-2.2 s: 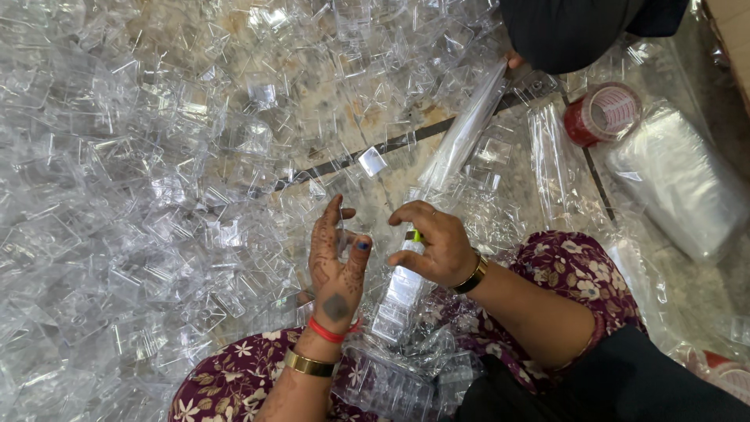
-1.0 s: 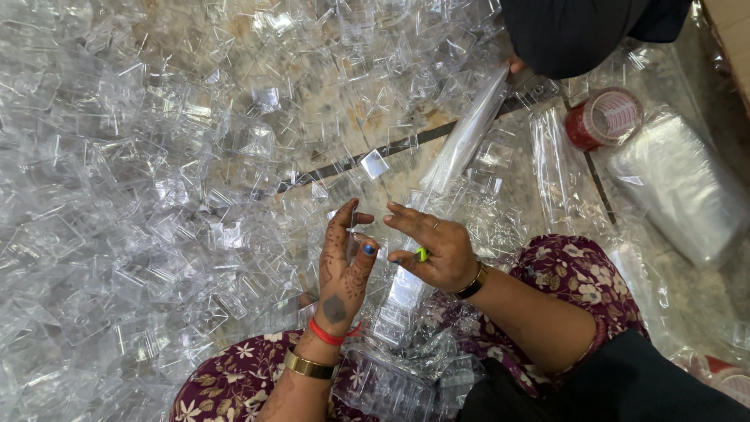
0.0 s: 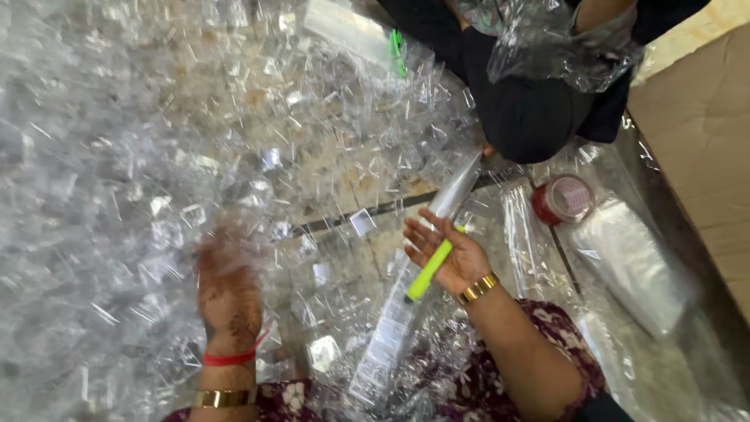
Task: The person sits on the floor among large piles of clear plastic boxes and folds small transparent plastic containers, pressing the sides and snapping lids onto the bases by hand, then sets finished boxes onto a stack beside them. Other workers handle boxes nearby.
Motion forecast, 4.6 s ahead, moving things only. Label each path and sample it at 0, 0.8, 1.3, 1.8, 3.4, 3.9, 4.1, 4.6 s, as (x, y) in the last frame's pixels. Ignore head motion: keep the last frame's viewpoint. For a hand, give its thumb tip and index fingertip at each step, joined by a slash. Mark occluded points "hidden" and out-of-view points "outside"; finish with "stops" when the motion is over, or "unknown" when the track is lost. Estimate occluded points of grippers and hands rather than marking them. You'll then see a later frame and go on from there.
neon green utility knife: (432, 265) (457, 286) outside (453, 374) (450, 269) (465, 308) (471, 327) (492, 384)
small clear plastic box: (238, 244) (329, 260) outside hidden hidden hidden hidden hidden
small clear plastic box: hidden hidden hidden hidden (142, 266) (364, 321) (371, 338) (394, 393)
left hand: (215, 256)/(230, 236) (356, 264)/(309, 227) outside/(220, 421) (418, 412)/(424, 384) (136, 261)/(75, 249) (342, 313)/(335, 272) unknown
right hand: (446, 219)/(420, 212) (452, 249)/(432, 244) outside/(485, 394) (443, 387)/(427, 370) (443, 261)/(433, 244) unknown

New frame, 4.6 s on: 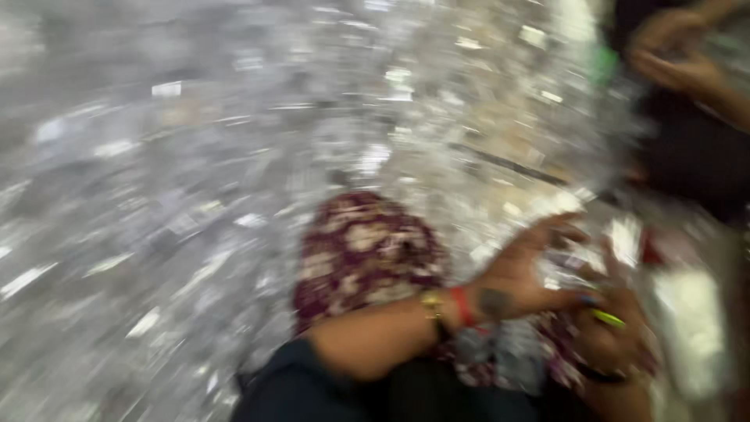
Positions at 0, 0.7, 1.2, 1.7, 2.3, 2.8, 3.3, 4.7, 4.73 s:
neon green utility knife: (606, 316) (597, 312) (568, 291) (548, 295) (605, 332) (560, 339) (599, 326) (611, 340) (613, 337)
small clear plastic box: (572, 260) (530, 257) (534, 272) (535, 274) (599, 285) (549, 299) (560, 278) (564, 306) (562, 307)
left hand: (588, 305)/(579, 222) (514, 212)/(549, 217) (534, 228)/(538, 233) (527, 228)/(537, 243) (546, 252)/(584, 231) (517, 283)/(582, 235) (528, 266)/(580, 244) (551, 295)/(555, 264) (550, 307)/(551, 262)
right hand: (591, 287)/(599, 269) (613, 329)/(590, 268) (575, 295)/(569, 289) (553, 302)/(546, 284) (598, 325)/(602, 310) (587, 312)/(558, 294) (639, 334)/(597, 317) (573, 339)/(581, 326) (577, 338)/(586, 326)

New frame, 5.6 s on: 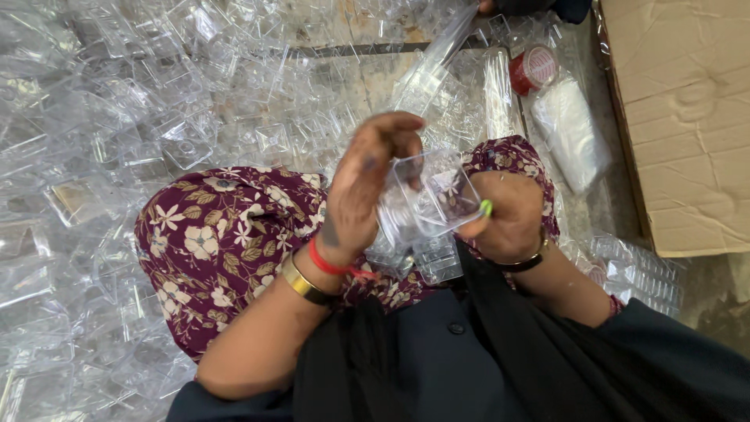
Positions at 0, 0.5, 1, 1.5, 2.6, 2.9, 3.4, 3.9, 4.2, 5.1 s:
neon green utility knife: (485, 209) (489, 188) (479, 195) (485, 208) (550, 183) (508, 188) (450, 182) (473, 176) (466, 172) (512, 220)
small clear plastic box: (430, 197) (428, 193) (428, 214) (434, 198) (317, 146) (359, 233) (437, 259) hidden hidden hidden
left hand: (382, 160)/(420, 140) (400, 213)/(396, 142) (443, 264)/(411, 185) (425, 221)/(416, 155) (351, 177)/(296, 151) (390, 254)/(351, 219) (433, 291)/(438, 237) (239, 53)/outside (256, 76)/(246, 44) (465, 274)/(452, 225)
right hand: (463, 225)/(471, 209) (470, 237)/(471, 194) (448, 252)/(471, 197) (458, 225)/(476, 214) (518, 191)/(524, 196) (489, 197)/(498, 180) (437, 195)/(439, 182) (472, 135)/(456, 138) (459, 131)/(447, 134) (486, 246)/(473, 191)

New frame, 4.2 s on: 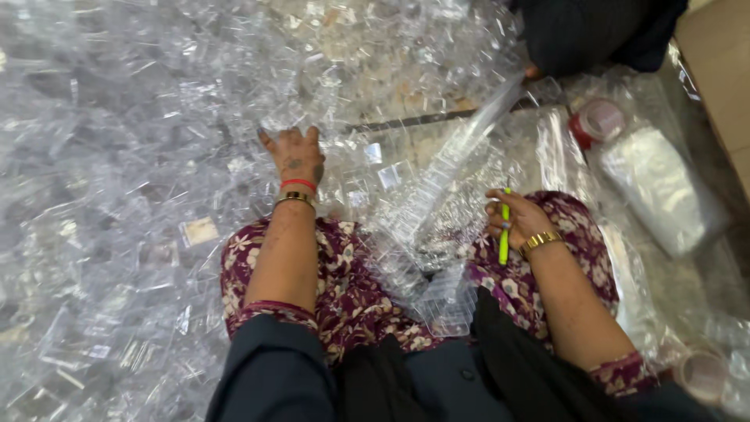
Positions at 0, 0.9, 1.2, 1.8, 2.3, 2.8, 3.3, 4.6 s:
neon green utility knife: (505, 226) (510, 272) (506, 299) (537, 330) (510, 294) (493, 309) (495, 337) (497, 331)
small clear plastic box: hidden (465, 273) (463, 289) (443, 292) (455, 327) (456, 335) (449, 318) (446, 316)
left hand: (322, 149)/(316, 128) (449, 318)/(434, 270) (454, 325)/(436, 248) (428, 328)/(407, 250) (462, 386)/(420, 282) (477, 404)/(427, 301) (462, 381)/(418, 277) (405, 297)/(438, 282)
right hand: (496, 186)/(485, 189) (477, 295)/(472, 242) (467, 335)/(475, 256) (479, 306)/(491, 276) (518, 352)/(486, 275) (476, 385)/(485, 304) (477, 368)/(488, 330) (471, 361)/(495, 325)

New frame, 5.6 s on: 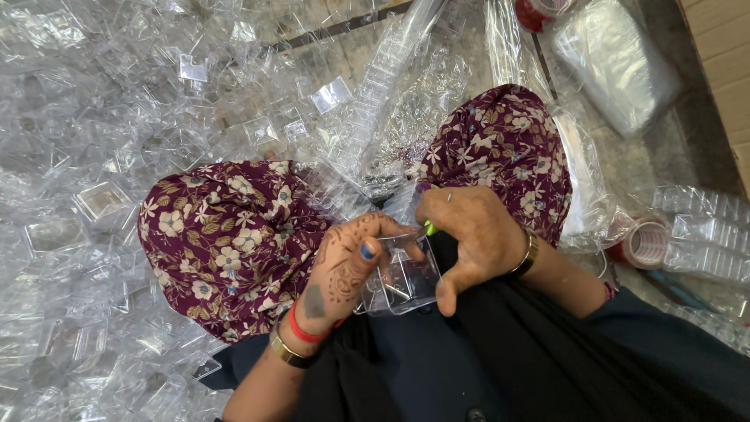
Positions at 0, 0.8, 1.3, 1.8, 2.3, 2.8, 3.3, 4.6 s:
neon green utility knife: (429, 227) (437, 248) (449, 228) (429, 215) (437, 248) (462, 217) (438, 213) (439, 230)
small clear plastic box: (396, 273) (388, 265) (391, 215) (366, 214) (383, 217) (372, 217) (371, 223) (381, 242)
left hand: (369, 246)/(410, 238) (361, 252)/(393, 220) (405, 235)/(342, 153) (293, 208)/(344, 151) (323, 203)/(370, 159) (331, 204)/(356, 165) (328, 210)/(351, 166) (349, 241)/(367, 162)
right hand: (441, 315)/(427, 222) (421, 297)/(440, 241) (453, 254)/(438, 228) (430, 224)/(419, 208) (415, 252)/(414, 229) (454, 235)/(436, 214) (421, 235)/(410, 224) (429, 262)/(418, 247)

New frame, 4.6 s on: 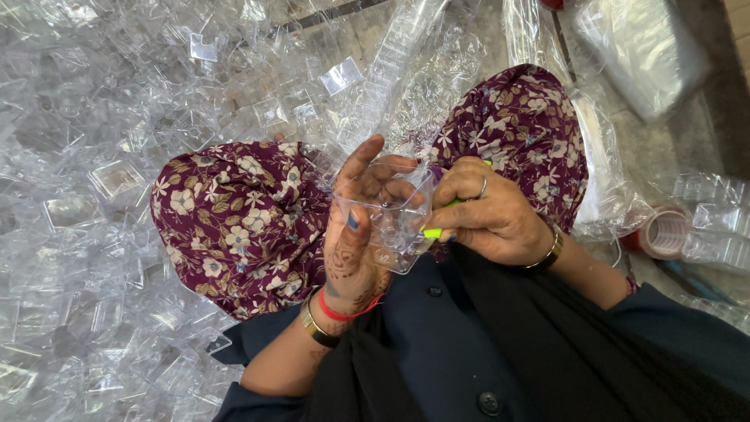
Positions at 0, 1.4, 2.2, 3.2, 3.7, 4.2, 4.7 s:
neon green utility knife: (449, 211) (438, 206) (448, 204) (427, 213) (425, 219) (425, 236) (429, 232)
left hand: (356, 217)/(376, 140) (335, 202)/(361, 145) (348, 194)/(376, 149) (359, 198)/(378, 153) (371, 195)/(389, 152) (362, 189)/(400, 147) (367, 202)/(397, 141)
right hand: (438, 243)/(427, 227) (431, 216)/(426, 203) (423, 214)/(433, 197) (420, 223)/(424, 205) (423, 226)/(420, 213) (431, 234)/(425, 234) (433, 238)/(424, 220)

